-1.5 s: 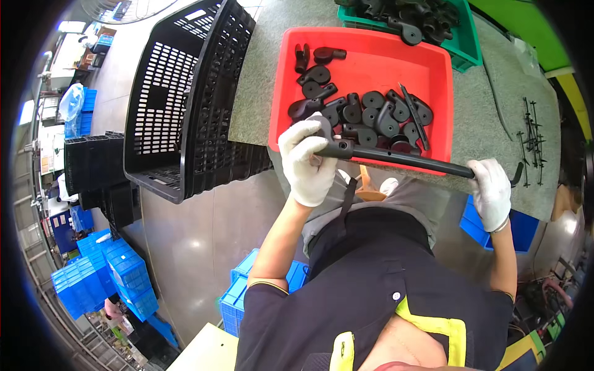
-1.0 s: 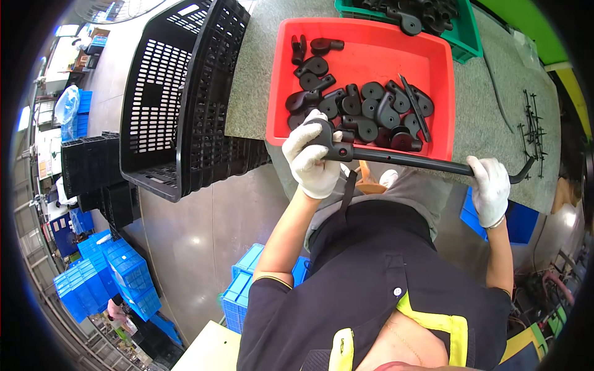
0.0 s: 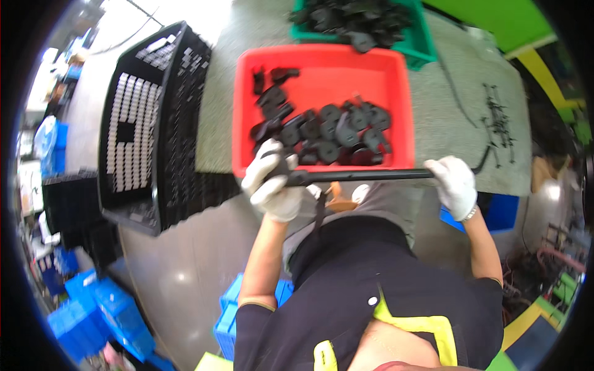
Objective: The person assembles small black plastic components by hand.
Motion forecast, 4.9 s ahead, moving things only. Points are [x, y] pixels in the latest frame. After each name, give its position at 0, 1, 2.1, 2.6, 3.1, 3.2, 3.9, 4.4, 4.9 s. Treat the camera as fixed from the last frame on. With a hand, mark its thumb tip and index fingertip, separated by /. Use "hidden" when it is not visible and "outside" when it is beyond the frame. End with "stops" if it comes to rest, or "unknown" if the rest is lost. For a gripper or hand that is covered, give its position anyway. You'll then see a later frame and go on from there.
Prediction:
bent black metal tube: [381, 174] [456, 120] [454, 113] stops
black trimming knife: [374, 124] [374, 124] [367, 94] [352, 133] [346, 137] [346, 138] [343, 139] [331, 125] [353, 110]
black plastic hinge joint: hidden hidden [346, 115] [328, 130] [325, 136] [325, 136] [322, 140] [138, 145] hidden
left hand: [299, 161]/[281, 177] [154, 120]/[130, 124] [354, 126]/[349, 109] [336, 136]/[327, 115] [336, 138]/[327, 121] [336, 138]/[327, 121] [338, 141]/[328, 128] [142, 136]/[126, 139] [286, 143]/[284, 130]
right hand: [435, 178]/[428, 163] [440, 97]/[441, 90] [368, 102]/[369, 96] [360, 143]/[354, 124] [355, 150]/[346, 124] [355, 150]/[345, 125] [353, 153]/[342, 126] [333, 138]/[331, 124] [334, 126]/[331, 107]

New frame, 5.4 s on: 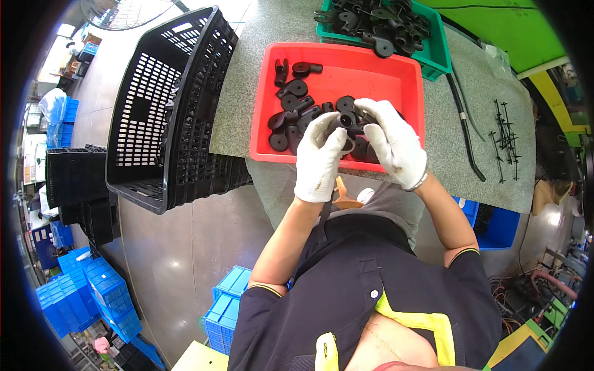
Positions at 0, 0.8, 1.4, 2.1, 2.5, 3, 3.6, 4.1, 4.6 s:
black trimming knife: [368, 117] [355, 131] [379, 106] [375, 106] [383, 120] [357, 127] [356, 131] [378, 104] [363, 95]
black plastic hinge joint: [344, 127] [335, 131] [238, 108] hidden hidden hidden hidden hidden hidden
black plastic hinge joint: hidden hidden [350, 121] [346, 110] [360, 129] [338, 129] [336, 131] [214, 112] hidden
left hand: [341, 130]/[338, 114] [348, 134]/[339, 118] [244, 104]/[232, 99] [322, 133]/[312, 114] [368, 145]/[359, 120] [347, 131]/[339, 113] [348, 132]/[340, 118] [213, 110]/[208, 105] [217, 115]/[203, 107]
right hand: [362, 131]/[358, 110] [357, 142]/[352, 118] [378, 115]/[380, 104] [360, 117]/[363, 109] [365, 130]/[364, 124] [362, 140]/[359, 119] [359, 143]/[356, 120] [377, 112]/[382, 104] [359, 105]/[363, 92]

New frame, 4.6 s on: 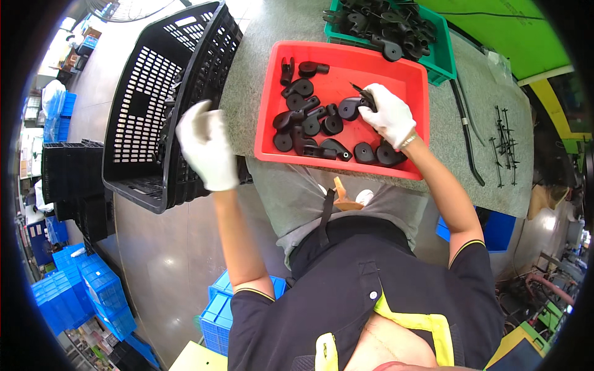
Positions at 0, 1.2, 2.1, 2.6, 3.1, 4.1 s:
black trimming knife: [368, 97] [359, 129] [352, 120] [348, 110] [378, 128] [352, 132]
black plastic hinge joint: [350, 109] [345, 126] [169, 131] hidden hidden hidden
black plastic hinge joint: [333, 123] [333, 123] [333, 123] [340, 115] [344, 129] [336, 132]
left hand: [220, 112]/[206, 104] [351, 132]/[342, 115] [180, 116]/[166, 118] [216, 118]/[209, 111] [325, 122]/[338, 118] [345, 134]/[339, 117]
right hand: [364, 107]/[367, 94] [363, 142]/[361, 116] [350, 133]/[353, 119] [354, 116]/[357, 112] [356, 133]/[353, 125] [360, 142]/[354, 119]

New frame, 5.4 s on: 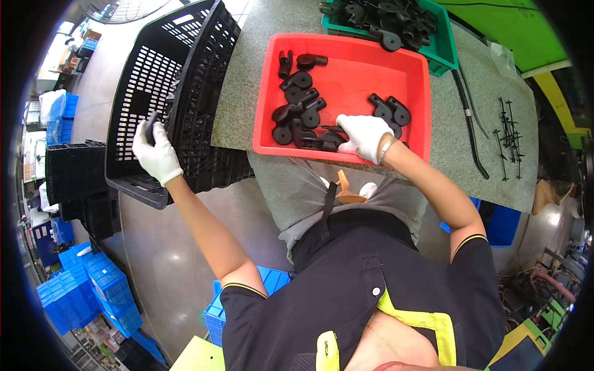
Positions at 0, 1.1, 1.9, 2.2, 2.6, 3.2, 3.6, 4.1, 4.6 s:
black trimming knife: [338, 129] [362, 114] [354, 125] [367, 117] [341, 132] [386, 117] [364, 125] [361, 127] [371, 116]
black plastic hinge joint: hidden [343, 125] [333, 127] [279, 114] [151, 127] hidden hidden hidden hidden
black plastic hinge joint: [332, 140] [332, 140] [332, 140] [332, 140] [337, 131] [351, 126] [343, 123] [341, 124] [332, 123]
left hand: [157, 121]/[145, 121] [343, 126]/[340, 110] [347, 128]/[340, 113] [291, 109]/[282, 100] [158, 118]/[141, 121] [360, 140]/[349, 112] [350, 128]/[342, 109] [352, 128]/[345, 114] [343, 120]/[338, 112]
right hand: [338, 143]/[342, 127] [358, 126]/[355, 104] [358, 135]/[353, 114] [362, 126]/[368, 116] [349, 142]/[351, 128] [364, 129]/[367, 122] [369, 135]/[367, 114] [365, 139]/[361, 115] [374, 126]/[372, 109]

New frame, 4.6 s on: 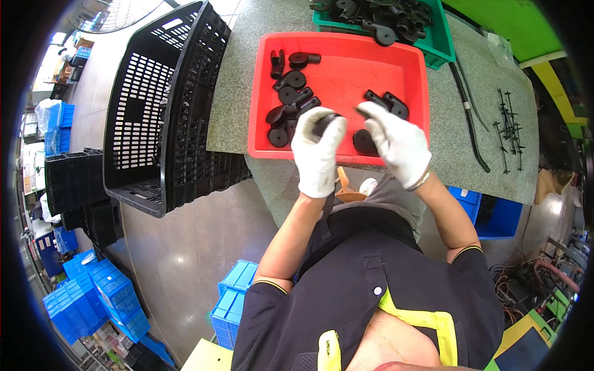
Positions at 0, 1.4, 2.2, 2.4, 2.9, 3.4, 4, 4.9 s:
black trimming knife: [366, 114] [393, 110] [358, 123] [358, 125] [387, 91] [393, 87] [367, 114] [354, 126]
black plastic hinge joint: [377, 101] [361, 117] [340, 124] [339, 125] [203, 115] hidden hidden hidden
black plastic hinge joint: [397, 108] [397, 108] [397, 108] [397, 108] [392, 103] [379, 92] [344, 127] [333, 125]
left hand: [336, 120]/[331, 112] [340, 121]/[335, 103] [352, 127]/[343, 110] [351, 127]/[343, 112] [217, 99]/[206, 96] [169, 113]/[157, 110] [336, 123]/[341, 107] [346, 128]/[338, 113]
right hand: [369, 124]/[366, 106] [371, 120]/[366, 92] [363, 135]/[359, 112] [362, 137]/[357, 112] [390, 98]/[396, 87] [379, 95]/[381, 76] [356, 124]/[352, 102] [360, 139]/[353, 114]

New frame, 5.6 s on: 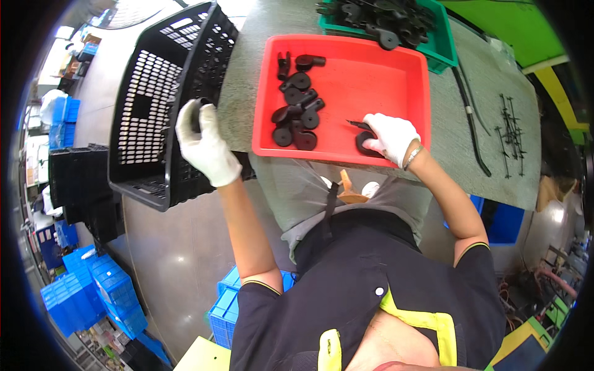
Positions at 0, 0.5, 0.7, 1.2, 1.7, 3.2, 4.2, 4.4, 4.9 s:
black trimming knife: [364, 126] [390, 96] [395, 90] [373, 99] [359, 122] [401, 93] [364, 122] stops
black plastic hinge joint: [367, 143] [362, 110] [368, 105] [332, 120] [342, 123] hidden hidden hidden hidden
black plastic hinge joint: [386, 146] [386, 146] [386, 146] [386, 146] hidden [378, 113] [346, 120] [345, 120] [343, 126]
left hand: [209, 107]/[195, 102] [170, 119]/[156, 117] [296, 117]/[287, 96] [349, 126]/[339, 109] [356, 131]/[348, 108] [263, 113]/[250, 97] [357, 128]/[346, 106] [356, 127]/[347, 109] [359, 129]/[351, 115]
right hand: [366, 142]/[370, 126] [372, 102]/[374, 100] [380, 95]/[377, 99] [373, 105]/[366, 109] [363, 132]/[360, 110] [385, 102]/[385, 102] [369, 131]/[365, 112] stops

